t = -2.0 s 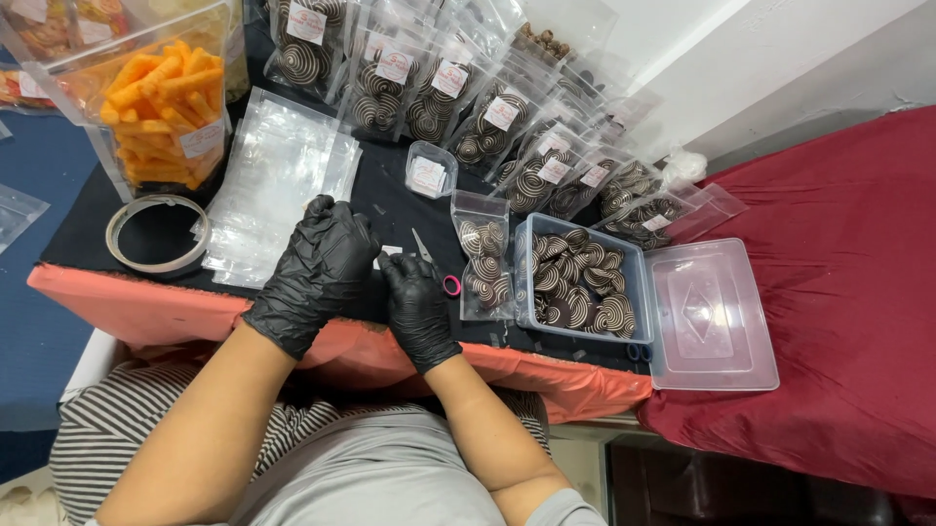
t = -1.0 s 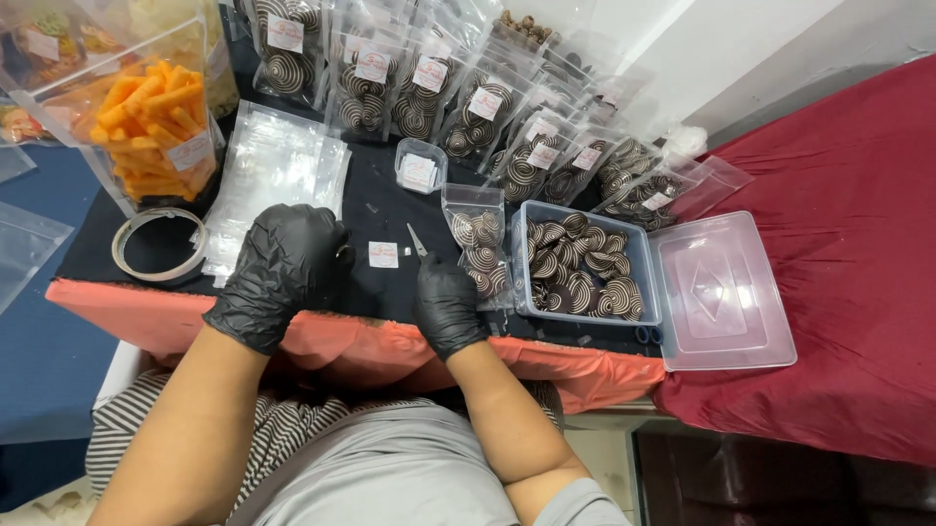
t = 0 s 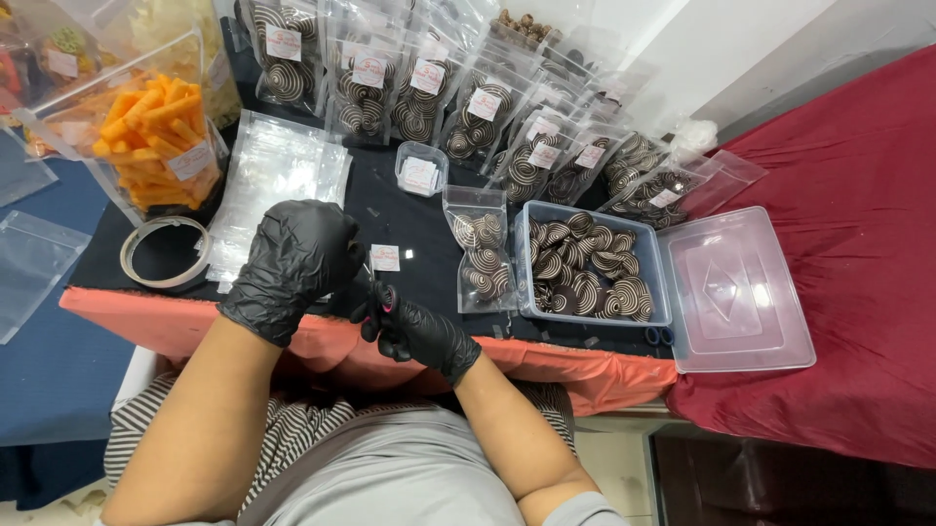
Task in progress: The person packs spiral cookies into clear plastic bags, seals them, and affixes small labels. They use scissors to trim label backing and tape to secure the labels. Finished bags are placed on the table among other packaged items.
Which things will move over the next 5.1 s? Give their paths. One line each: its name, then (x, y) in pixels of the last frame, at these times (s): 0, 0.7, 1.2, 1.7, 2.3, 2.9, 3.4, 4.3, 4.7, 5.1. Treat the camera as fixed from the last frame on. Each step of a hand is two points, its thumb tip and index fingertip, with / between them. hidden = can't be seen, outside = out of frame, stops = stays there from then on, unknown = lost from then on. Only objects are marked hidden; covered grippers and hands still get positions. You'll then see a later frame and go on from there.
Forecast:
pink-handled scissors: (376, 288) (372, 283) (369, 281) (363, 301) (424, 287) (437, 284) (421, 300) (421, 268) stops
thin tape roll with brown core: hidden hidden hidden (297, 213) (314, 223) (310, 240) stops
small white label with red print: (385, 257) (385, 257) (386, 260) (362, 272) (419, 246) (435, 241) (416, 259) (402, 222) (400, 257) (551, 259)
left hand: (378, 258)/(349, 230) (369, 271)/(349, 236) (339, 228)/(322, 235) (313, 247)/(309, 241) (312, 265)/(315, 250) (305, 280)/(309, 275) (392, 239)/(403, 290) (402, 227)/(395, 221) (400, 263)/(389, 256) (468, 246)/(438, 222)
right hand: (381, 285)/(364, 318) (372, 287)/(373, 309) (366, 287)/(360, 312) (353, 338)/(364, 331) (411, 310)/(414, 293) (424, 303)/(429, 287) (407, 334)/(415, 309) (407, 284)/(428, 276) (442, 233)/(435, 232) (567, 267)/(568, 267)

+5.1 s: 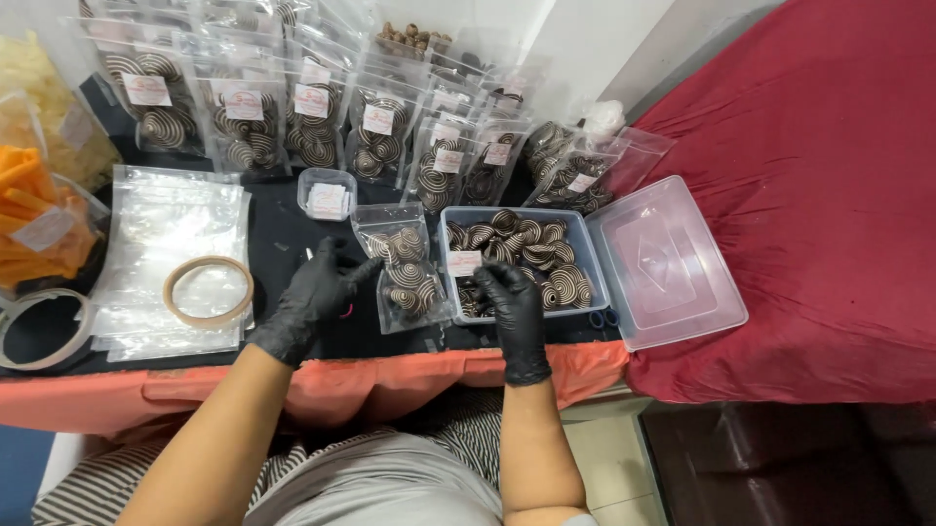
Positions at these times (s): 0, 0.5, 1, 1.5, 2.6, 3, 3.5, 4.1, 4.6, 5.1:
small white label with red print: (465, 263) (439, 281) (403, 262) (402, 258) (408, 270) (398, 279) (421, 301) (398, 121) (365, 135) (359, 135)
clear bag of spiral cookies: (402, 267) (399, 265) (395, 273) (395, 269) (401, 278) (391, 285) (410, 296) (382, 120) (358, 135) (352, 136)
left hand: (375, 264)/(345, 245) (408, 280)/(369, 234) (414, 286)/(381, 237) (409, 260)/(382, 237) (371, 290)/(370, 258) (393, 283)/(373, 246) (393, 324)/(368, 260) (330, 222)/(327, 208) (305, 250)/(305, 243) (268, 255)/(266, 211)
right hand: (475, 269)/(479, 268) (456, 283)/(461, 279) (414, 264)/(423, 260) (409, 265)/(417, 261) (442, 254)/(442, 259) (438, 261)/(434, 263) (437, 260)/(435, 249) (425, 83)/(431, 83) (373, 91)/(375, 83) (374, 105)/(373, 72)

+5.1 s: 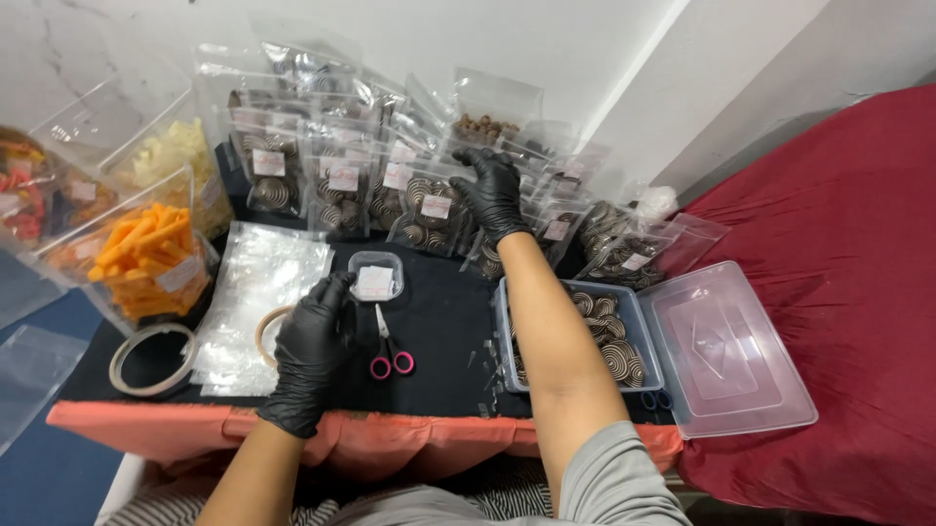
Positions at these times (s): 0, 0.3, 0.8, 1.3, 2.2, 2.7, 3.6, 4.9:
thin tape roll with brown core: (290, 338) (291, 337) (296, 335) (309, 318) (421, 401) (426, 408) (445, 432) (411, 389)
left hand: (350, 309)/(356, 271) (306, 342)/(299, 317) (318, 368)/(315, 352) (311, 359)/(316, 343) (363, 421)/(376, 393) (380, 425)/(392, 395) (411, 434)/(426, 412) (420, 435)/(426, 407)
right hand: (453, 182)/(455, 156) (450, 193)/(451, 159) (455, 178)/(455, 168) (455, 177)/(454, 158) (437, 404)/(437, 385) (447, 416)/(449, 399) (444, 461)/(448, 432) (433, 419)/(450, 389)

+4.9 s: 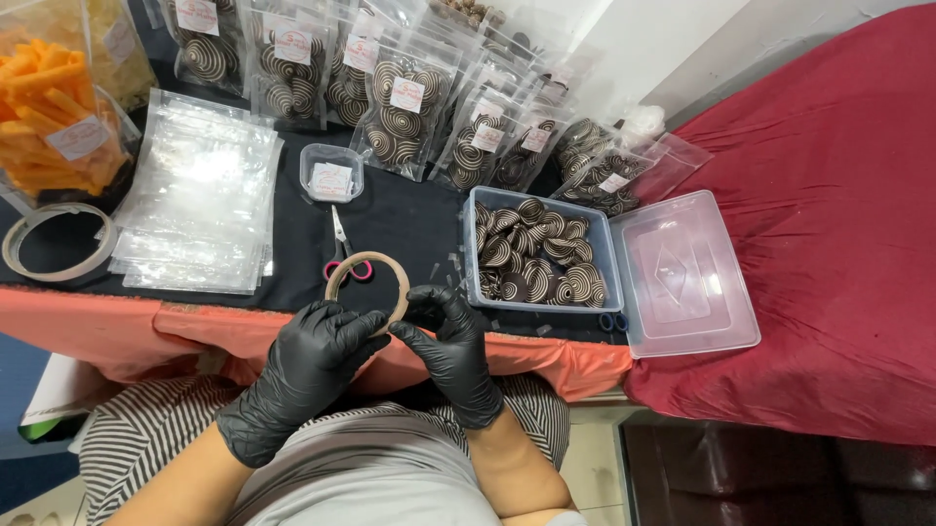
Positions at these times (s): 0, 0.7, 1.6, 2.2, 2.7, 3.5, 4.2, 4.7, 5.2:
thin tape roll with brown core: (367, 294) (363, 293) (356, 298) (350, 298) (398, 322) (392, 344) (386, 354) stops
left hand: (375, 339)/(382, 311) (379, 335)/(380, 307) (381, 339)/(387, 299) (391, 329)/(383, 289) (392, 366)/(403, 333) (376, 356)/(385, 318) (380, 352)/(384, 344) (360, 355)/(371, 352) (368, 363)/(375, 365)
right hand: (390, 324)/(409, 294) (392, 317)/(406, 300) (386, 318)/(397, 306) (376, 331)/(384, 318) (434, 309)/(438, 261) (403, 352)/(403, 334) (391, 360)/(390, 345) (401, 367)/(400, 351) (398, 369)/(394, 355)

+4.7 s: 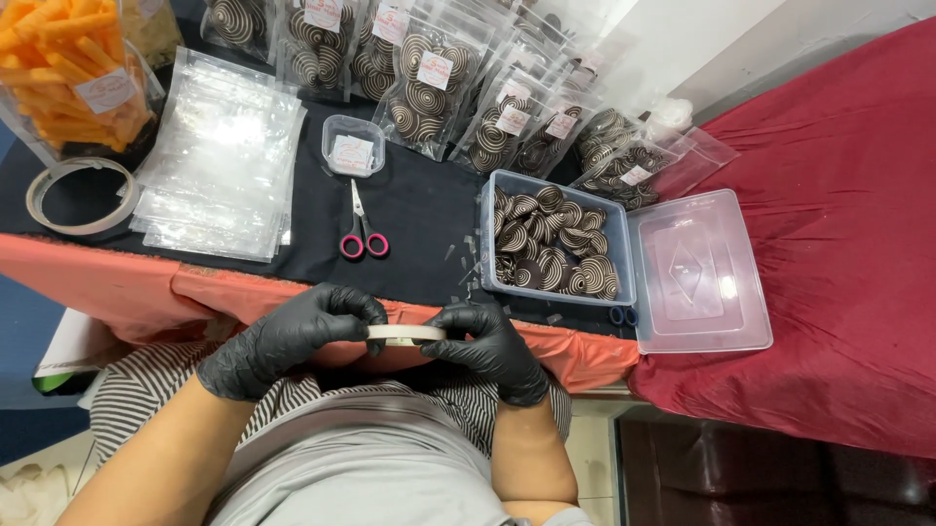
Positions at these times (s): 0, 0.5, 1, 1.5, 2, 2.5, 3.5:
right hand: (419, 346)/(419, 330) (418, 348)/(414, 334) (398, 344)/(400, 327) (415, 342)/(415, 323) (419, 338)/(413, 301) (407, 335)/(411, 318) (404, 327)/(399, 296)

